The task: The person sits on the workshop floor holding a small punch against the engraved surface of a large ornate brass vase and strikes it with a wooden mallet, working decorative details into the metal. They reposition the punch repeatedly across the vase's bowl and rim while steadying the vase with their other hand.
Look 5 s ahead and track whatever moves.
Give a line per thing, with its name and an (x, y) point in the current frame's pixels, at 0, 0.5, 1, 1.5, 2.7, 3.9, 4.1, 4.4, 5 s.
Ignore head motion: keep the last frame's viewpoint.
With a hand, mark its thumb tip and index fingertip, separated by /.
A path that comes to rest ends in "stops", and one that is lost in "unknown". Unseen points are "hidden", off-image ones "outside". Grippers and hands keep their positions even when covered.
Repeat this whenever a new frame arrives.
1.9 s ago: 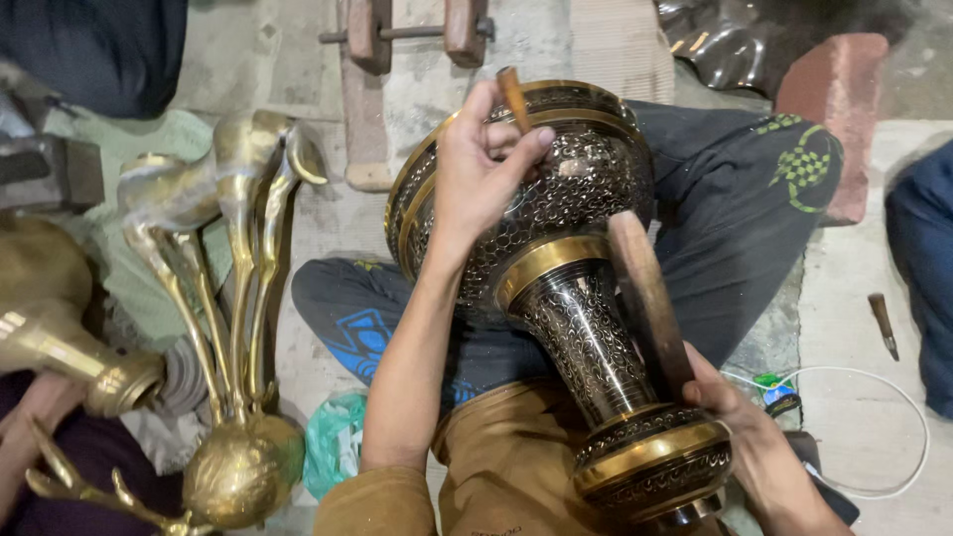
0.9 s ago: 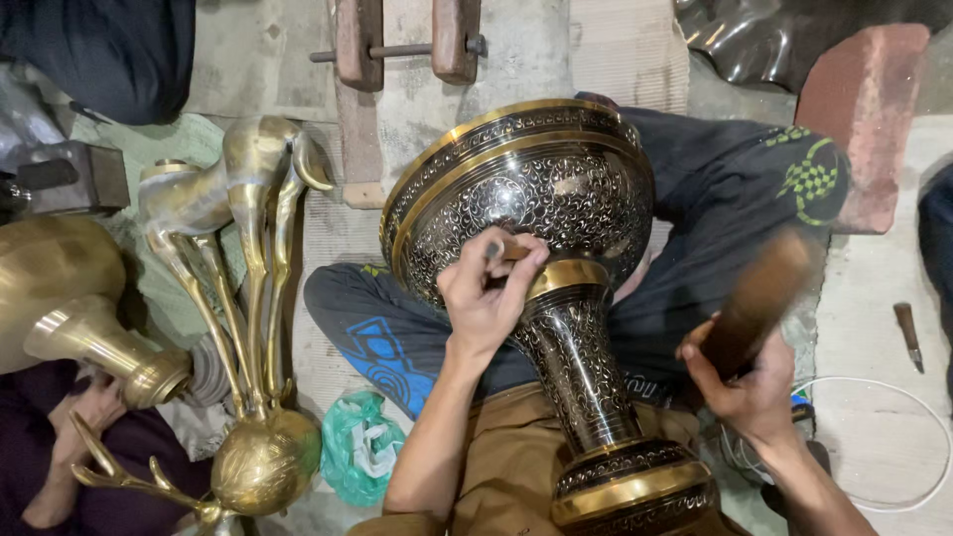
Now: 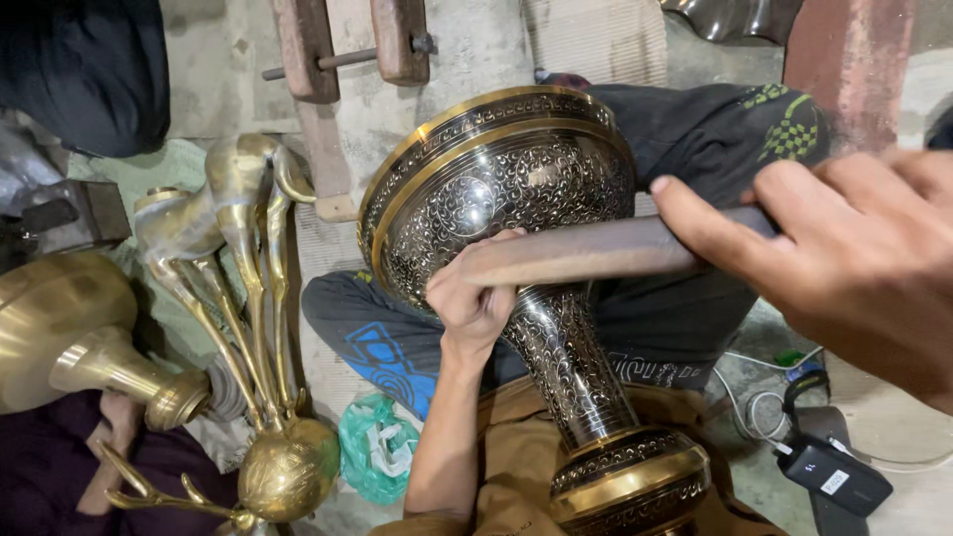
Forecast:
flat wooden mallet stick: (633, 247) (635, 209) (613, 269) (624, 255) (670, 187) (636, 251) (640, 237) (650, 232) (665, 234)
left hand: (511, 250)/(512, 246) (523, 243)/(497, 239) (520, 247)/(519, 247) (529, 255)/(520, 247) (523, 246)/(508, 238) (518, 264)/(506, 234) (500, 262)/(507, 240) (497, 264)/(507, 227) (504, 256)/(513, 219)
right hand: (760, 218)/(670, 182) (770, 200)/(693, 157) (758, 245)/(668, 194) (774, 226)/(676, 184) (802, 215)/(719, 145) (773, 226)/(686, 179) (749, 221)/(691, 172) (790, 221)/(717, 172) (776, 228)/(704, 169)

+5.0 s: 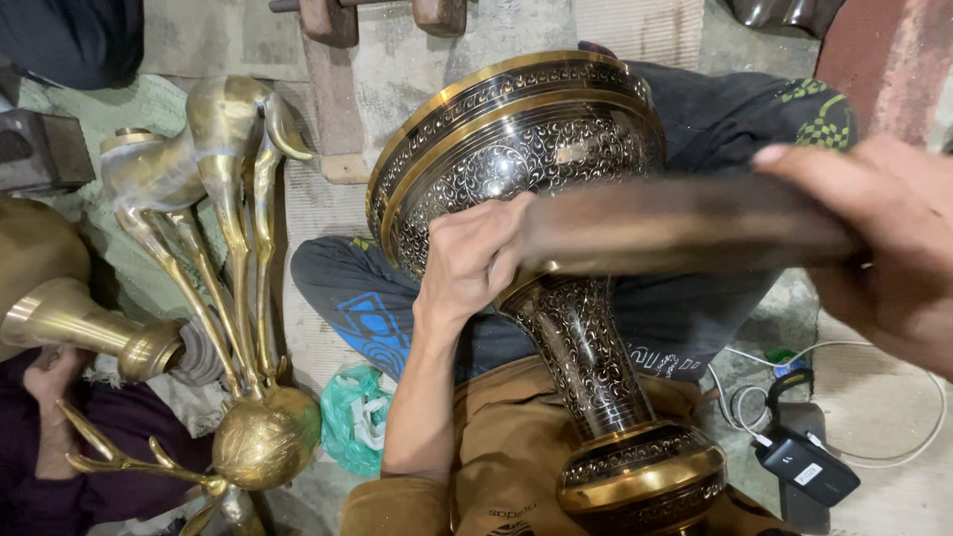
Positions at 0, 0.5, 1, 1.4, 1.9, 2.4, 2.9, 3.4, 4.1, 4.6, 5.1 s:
small orange-handled punch: hidden (516, 185) (555, 193) (547, 191) (556, 195) (560, 189) (563, 190) (575, 193) (600, 163) stops
flat wooden mallet stick: (692, 225) (706, 180) (849, 170) (711, 201) (724, 191) (764, 187) (728, 195) (735, 201) (736, 206) (752, 204) (804, 199)
left hand: (516, 235)/(532, 196) (541, 206)/(531, 156) (554, 220)/(570, 173) (557, 217)/(557, 181) (559, 219)/(564, 180) (560, 214)/(570, 159) (563, 215)/(581, 153) (567, 213)/(593, 156) (585, 201)/(623, 137) (591, 203)/(623, 138) (588, 204)/(617, 144)
right hand: (805, 228)/(748, 161) (802, 246)/(767, 158) (783, 242)/(847, 133) (798, 247)/(762, 170) (805, 245)/(790, 160) (818, 242)/(813, 153) (818, 237)/(802, 150) (851, 254)/(804, 172) (777, 289)/(786, 213) (774, 263)/(791, 195) (775, 252)/(807, 190)

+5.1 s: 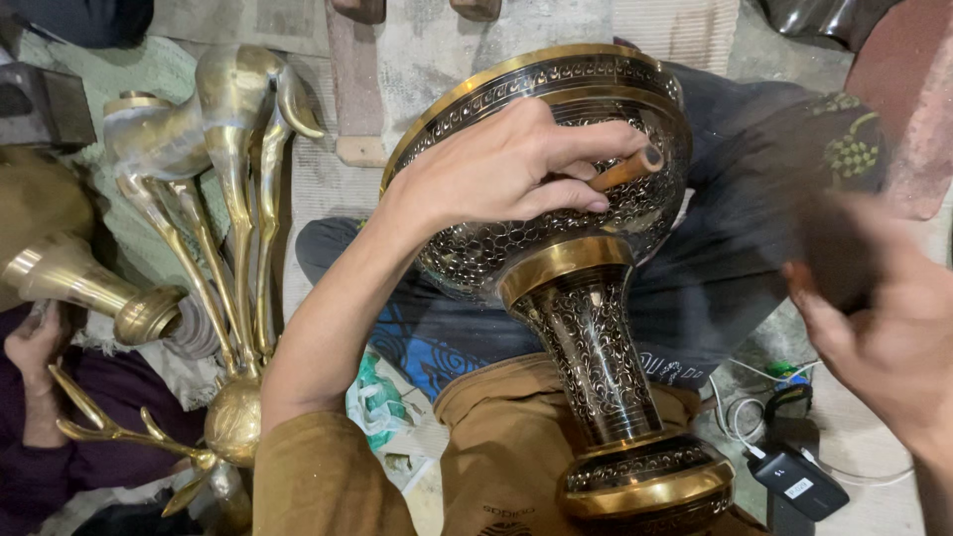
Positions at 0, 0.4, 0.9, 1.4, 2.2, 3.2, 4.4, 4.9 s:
small orange-handled punch: (624, 170) (624, 166) (629, 163) (633, 162) (644, 152) (637, 144) (641, 142) (659, 143)
flat wooden mallet stick: (826, 216) (767, 214) (834, 208) (892, 172) (841, 210) (861, 162) (803, 186) (825, 197)
left hand: (608, 206)/(644, 146) (612, 204)/(651, 140) (613, 200)/(659, 138) (613, 200)/(656, 141) (614, 188)/(676, 135) (619, 191)/(660, 123) (619, 184)/(671, 116) (624, 182)/(683, 126)
right hand: (791, 267)/(831, 206) (810, 278)/(833, 202) (804, 278)/(832, 206) (808, 256)/(828, 225) (765, 276)/(824, 227) (790, 257)/(854, 179) (795, 260)/(841, 189) (803, 276)/(867, 208)

